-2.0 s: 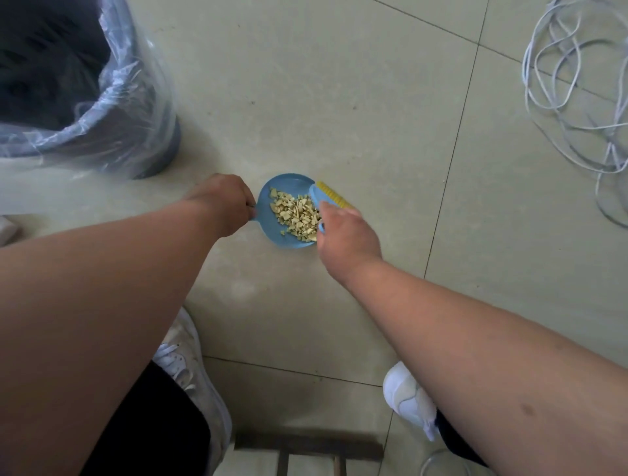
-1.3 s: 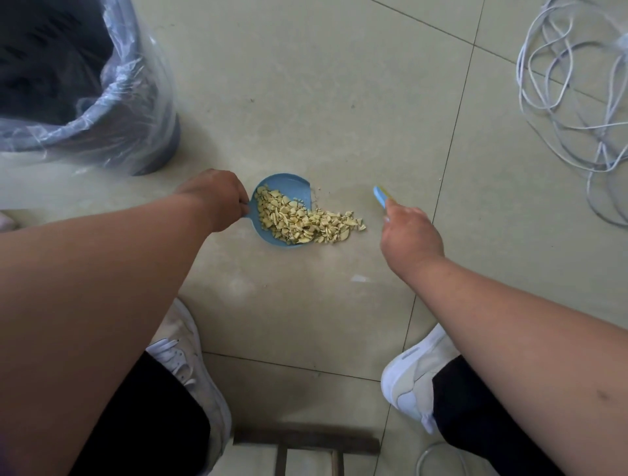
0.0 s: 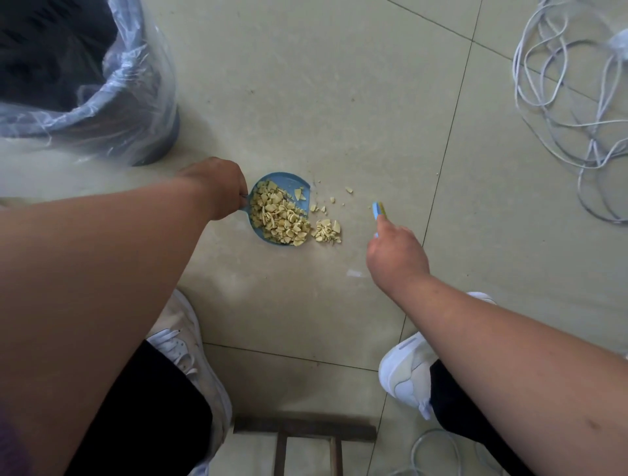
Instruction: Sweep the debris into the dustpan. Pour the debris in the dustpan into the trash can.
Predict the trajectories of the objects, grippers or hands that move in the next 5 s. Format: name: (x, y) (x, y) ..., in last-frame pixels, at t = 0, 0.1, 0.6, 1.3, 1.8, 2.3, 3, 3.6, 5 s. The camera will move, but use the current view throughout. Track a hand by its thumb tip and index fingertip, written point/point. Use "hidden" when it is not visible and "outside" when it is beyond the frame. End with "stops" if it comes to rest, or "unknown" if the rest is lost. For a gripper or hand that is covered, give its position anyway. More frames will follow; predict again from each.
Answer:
small blue dustpan: (280, 208) (280, 210) (276, 210) (297, 199) (334, 163) (285, 39) outside outside (320, 6)
blue hand broom with yellow bristles: (378, 211) (371, 221) (301, 198) (330, 191) (401, 153) (404, 4) outside outside (401, 20)
pile of pale yellow debris: (285, 217) (285, 219) (269, 210) (297, 204) (335, 171) (286, 60) outside (26, 13) hidden
left hand: (249, 200)/(244, 200) (249, 202)/(244, 203) (248, 209)/(243, 212) (256, 196)/(255, 205) (286, 155)/(290, 164) (199, 17)/(194, 41) outside outside (266, 5)/(254, 34)
right hand: (381, 236)/(382, 214) (362, 241)/(369, 223) (274, 216)/(295, 201) (342, 177)/(337, 187) (426, 122)/(415, 132) outside outside outside (439, 9)/(430, 9)

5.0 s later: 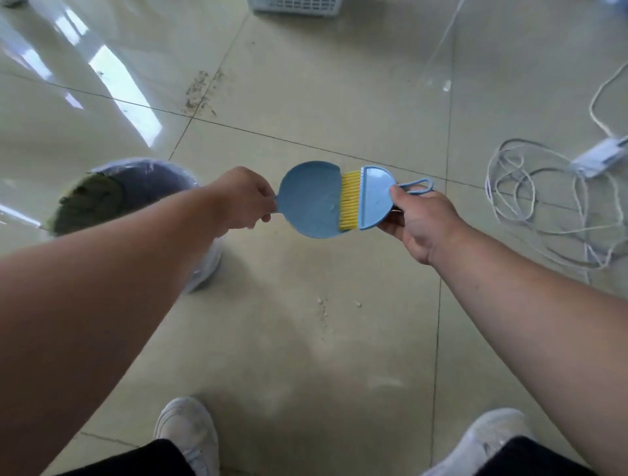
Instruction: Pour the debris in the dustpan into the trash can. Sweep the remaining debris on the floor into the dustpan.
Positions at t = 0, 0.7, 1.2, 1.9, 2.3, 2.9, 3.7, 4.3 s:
small blue dustpan: (312, 199) (258, 304) (278, 312) (284, 304) (284, 303) (291, 308) (297, 311) (300, 314)
blue hand broom with yellow bristles: (367, 198) (317, 312) (366, 304) (377, 223) (336, 297) (412, 276) (406, 303) (305, 312)
left hand: (279, 203)/(271, 218) (226, 300)/(219, 305) (240, 309)/(235, 316) (252, 306)/(247, 313) (253, 304)/(245, 313) (257, 307)/(250, 318) (259, 306)/(258, 315) (268, 311)/(259, 323)
right hand: (390, 191)/(384, 192) (327, 305)/(325, 310) (378, 295)/(377, 301) (381, 230)/(379, 227) (358, 317)/(338, 303) (417, 292)/(410, 279) (410, 326)/(407, 307) (312, 329)/(310, 310)

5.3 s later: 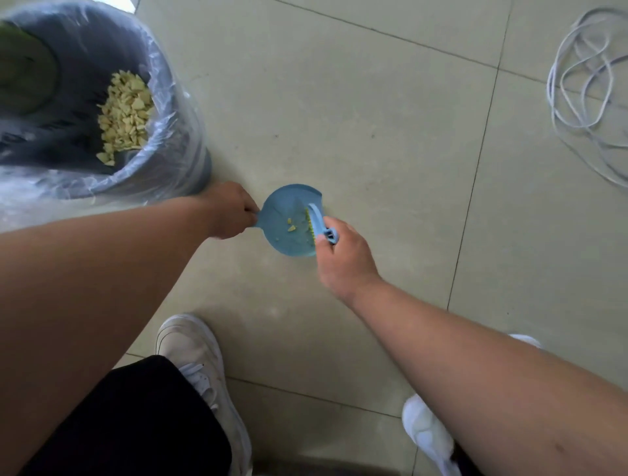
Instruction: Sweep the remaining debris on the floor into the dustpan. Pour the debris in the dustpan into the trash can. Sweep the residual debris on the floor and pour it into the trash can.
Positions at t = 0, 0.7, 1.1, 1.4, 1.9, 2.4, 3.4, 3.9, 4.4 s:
small blue dustpan: (291, 220) (296, 52) (3, 20) outside outside outside (352, 127) (339, 201) (333, 204)
blue hand broom with yellow bristles: (315, 224) (364, 34) (131, 24) (41, 62) (28, 81) (19, 63) (490, 138) (509, 207) (411, 174)
left hand: (251, 217)/(244, 228) (226, 66)/(202, 95) outside outside outside outside (304, 140)/(287, 157) (302, 218)/(298, 229) (296, 220)/(295, 233)
right hand: (323, 235)/(318, 234) outside/(408, 3) outside outside/(65, 37) (55, 59)/(52, 73) (64, 45)/(56, 58) (521, 139)/(514, 141) (527, 204)/(517, 218) (421, 183)/(416, 191)

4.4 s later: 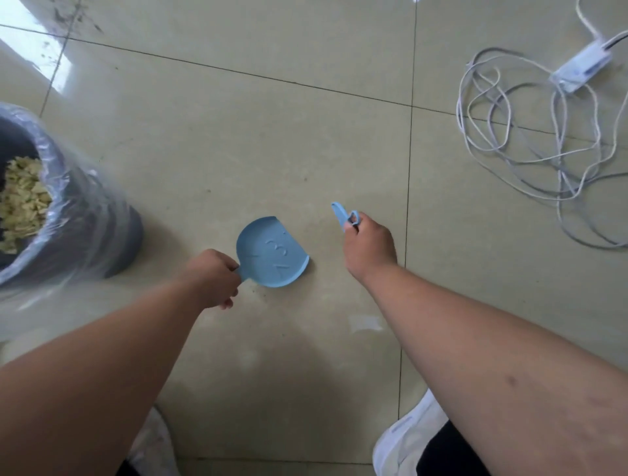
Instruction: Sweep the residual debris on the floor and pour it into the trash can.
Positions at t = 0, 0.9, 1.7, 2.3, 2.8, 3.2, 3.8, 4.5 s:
small blue dustpan: (272, 252) (235, 242) (209, 303) (188, 290) (174, 292) (178, 299) (220, 295) (242, 276)
blue hand broom with yellow bristles: (341, 215) (332, 173) (206, 225) (316, 170) (237, 250) (277, 277) (351, 332) (478, 248)
left hand: (235, 274)/(236, 287) (193, 275)/(202, 286) (163, 317)/(159, 333) (139, 321)/(143, 327) (119, 309)/(127, 315) (114, 317)/(121, 320) (172, 300)/(171, 305) (201, 285)/(191, 301)
right hand: (352, 223)/(349, 230) (340, 183)/(338, 174) (234, 246)/(218, 240) (329, 184)/(323, 175) (250, 269)/(242, 257) (295, 273)/(298, 279) (354, 317)/(352, 316) (485, 248)/(483, 258)

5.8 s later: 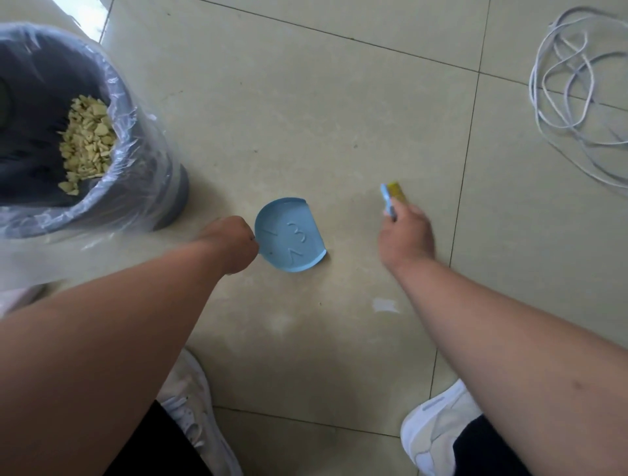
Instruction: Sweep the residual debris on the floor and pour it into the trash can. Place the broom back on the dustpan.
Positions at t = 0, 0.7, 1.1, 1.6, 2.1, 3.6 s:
small blue dustpan: (289, 235) (329, 174) outside outside outside outside
blue hand broom with yellow bristles: (390, 198) (417, 132) outside outside outside outside
left hand: (248, 244)/(242, 260) (277, 188)/(257, 209) outside/(37, 46) outside outside (486, 89)/(523, 78)
right hand: (389, 214)/(387, 209) (469, 87)/(452, 125) outside outside outside (537, 61)/(533, 53)

